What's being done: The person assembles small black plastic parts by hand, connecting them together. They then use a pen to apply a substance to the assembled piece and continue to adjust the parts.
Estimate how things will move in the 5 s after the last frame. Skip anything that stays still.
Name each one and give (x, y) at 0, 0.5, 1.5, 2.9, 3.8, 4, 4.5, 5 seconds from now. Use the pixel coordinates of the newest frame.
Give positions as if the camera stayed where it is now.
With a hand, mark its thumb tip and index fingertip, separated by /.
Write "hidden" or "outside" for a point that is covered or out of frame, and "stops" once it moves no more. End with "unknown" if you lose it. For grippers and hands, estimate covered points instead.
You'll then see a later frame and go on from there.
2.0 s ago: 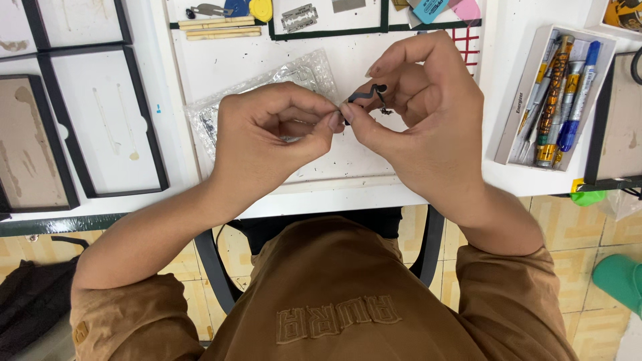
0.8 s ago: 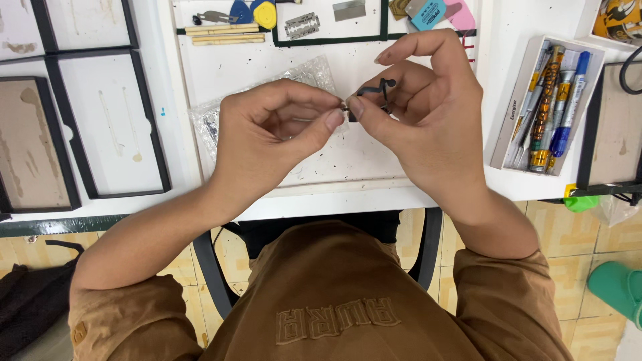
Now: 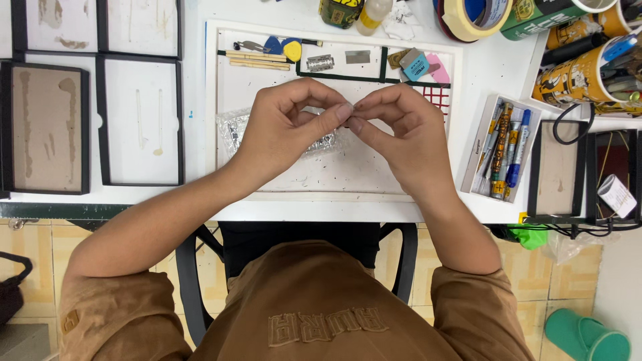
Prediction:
small black flex cable: (348, 121) (336, 115) (347, 143) (356, 173) (345, 179) stops
left hand: (349, 112)/(347, 109) (336, 113)/(338, 103) (332, 140)/(348, 120) (348, 176)/(341, 152) (345, 168)/(346, 155) stops
right hand: (350, 122)/(362, 109) (367, 106)/(365, 83) (365, 129)/(369, 127) (378, 175)/(382, 164) (363, 184)/(372, 169) (365, 183)/(373, 170) stops

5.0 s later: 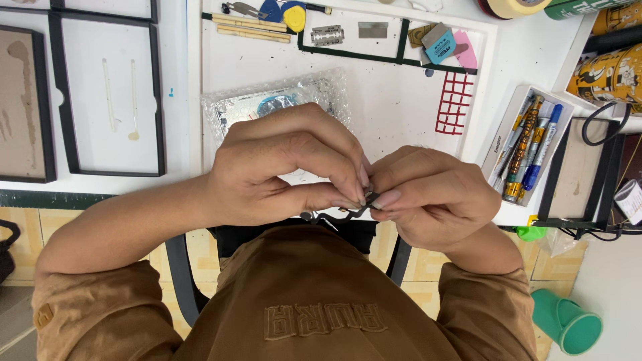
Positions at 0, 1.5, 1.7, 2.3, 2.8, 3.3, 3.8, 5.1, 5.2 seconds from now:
small black flex cable: (357, 209) (370, 179) (367, 190) (362, 207) (361, 209) (360, 212) (364, 123) (375, 97) (379, 95)
left hand: (355, 204)/(359, 189) (370, 218)/(371, 161) (364, 197)/(367, 175) (339, 207)/(360, 203) (344, 209)/(360, 209) (347, 204)/(363, 198) (371, 165)/(367, 82) (365, 154)/(361, 63) (363, 147)/(363, 69)
right hand: (381, 207)/(386, 197) (396, 180)/(400, 174) (381, 183)/(392, 182) (371, 200)/(382, 184) (373, 204)/(381, 193) (368, 202)/(377, 186) (390, 114)/(392, 118) (394, 101)/(403, 89) (400, 98)/(413, 78)

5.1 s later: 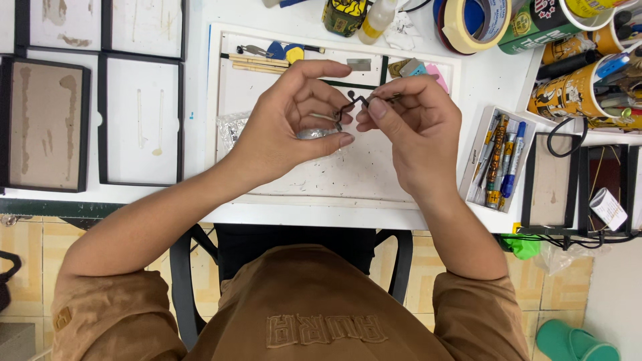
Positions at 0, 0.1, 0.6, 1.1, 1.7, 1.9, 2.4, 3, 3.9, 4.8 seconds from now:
small black flex cable: (359, 100) (362, 99) (363, 104) (351, 123) (343, 142) (343, 144) (341, 150) (337, 136) (349, 110) (351, 116)
left hand: (354, 144)/(347, 74) (352, 138)/(348, 79) (347, 126)/(341, 83) (341, 121)/(341, 101) (337, 167)/(335, 163) (346, 166)/(335, 161) (339, 122)/(337, 114) (338, 116)/(340, 103) (345, 128)/(343, 96) (337, 114)/(348, 94)
right hand: (373, 103)/(381, 95) (378, 101)/(387, 87) (375, 107)/(382, 74) (354, 135)/(368, 114) (381, 108)/(324, 115) (357, 147)/(340, 125) (347, 159)/(355, 128) (344, 154)/(358, 119) (358, 116)/(357, 101) (368, 117)/(368, 119)

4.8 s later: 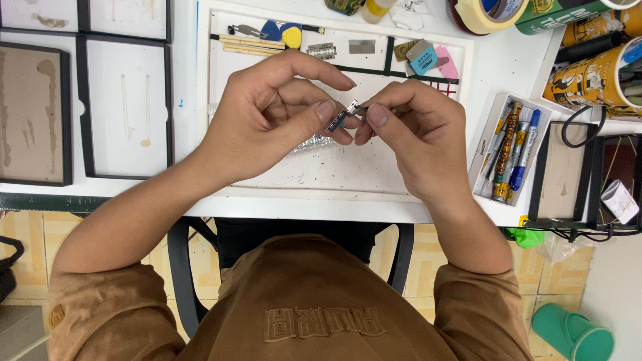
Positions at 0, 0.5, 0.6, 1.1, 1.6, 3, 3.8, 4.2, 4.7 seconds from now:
small black flex cable: (350, 111) (352, 109) (351, 114) (346, 151) (348, 152) (350, 132) (367, 141) (364, 140) (364, 135)
left hand: (334, 110)/(347, 87) (342, 125)/(339, 98) (340, 116)/(338, 109) (347, 145)/(337, 150) (343, 151)/(342, 158) (359, 139)/(354, 128) (353, 148)/(352, 131) (348, 142)/(344, 128) (349, 145)/(345, 131)
right hand: (369, 111)/(369, 113) (374, 111)/(370, 108) (376, 113)/(368, 110) (378, 143)/(364, 129) (358, 170)/(364, 132) (373, 119)/(359, 117) (360, 136)/(371, 128) (380, 135)/(383, 121) (361, 143)/(381, 118)

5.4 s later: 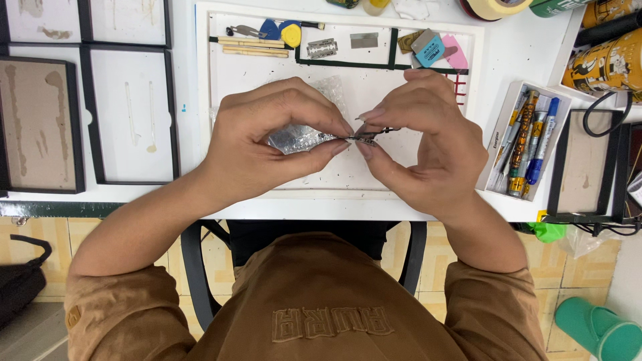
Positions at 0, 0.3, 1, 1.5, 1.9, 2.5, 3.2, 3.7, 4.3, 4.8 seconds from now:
small black flex cable: (364, 135) (365, 138) (363, 162) (361, 168) (361, 167) (360, 161) (352, 144) (347, 142) (338, 112) (395, 144)
orange and black patterned pen tool: (523, 133) (523, 133) (523, 133) (523, 133) (523, 133) (523, 133) (523, 133) (523, 133) (523, 133) (539, 130)
left hand: (350, 143)/(345, 131) (348, 143)/(341, 138) (339, 167)/(345, 154) (346, 165)/(336, 162) (342, 165)/(341, 171) (342, 155)/(342, 163) (339, 155)/(315, 109) (337, 148)/(329, 113) (327, 93)/(323, 78) (404, 128)/(419, 101)
right hand: (354, 136)/(377, 123) (355, 138)/(375, 125) (363, 161)/(385, 148) (362, 166)/(383, 157) (362, 169)/(383, 150) (360, 164)/(384, 148) (356, 152)/(377, 128) (339, 156)/(360, 120) outside (534, 176)/(542, 164)

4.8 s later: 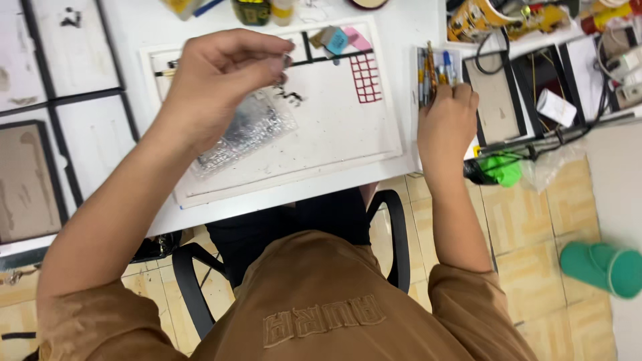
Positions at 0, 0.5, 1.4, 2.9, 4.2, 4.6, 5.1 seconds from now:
small black flex cable: (285, 85) (261, 133) (242, 82) stops
orange and black patterned pen tool: (432, 72) (516, 22) (440, 89) (421, 118) (420, 123) (418, 118) (417, 113)
left hand: (285, 69)/(288, 46) (264, 124)/(275, 96) (237, 91)/(237, 48) (239, 92)/(243, 75) (239, 92)/(238, 70) stops
right hand: (437, 106)/(440, 95) (467, 62)/(487, 47) (393, 102)/(413, 65) (385, 124)/(410, 99) (386, 124)/(416, 107) (388, 121)/(413, 100) (385, 117)/(414, 93)

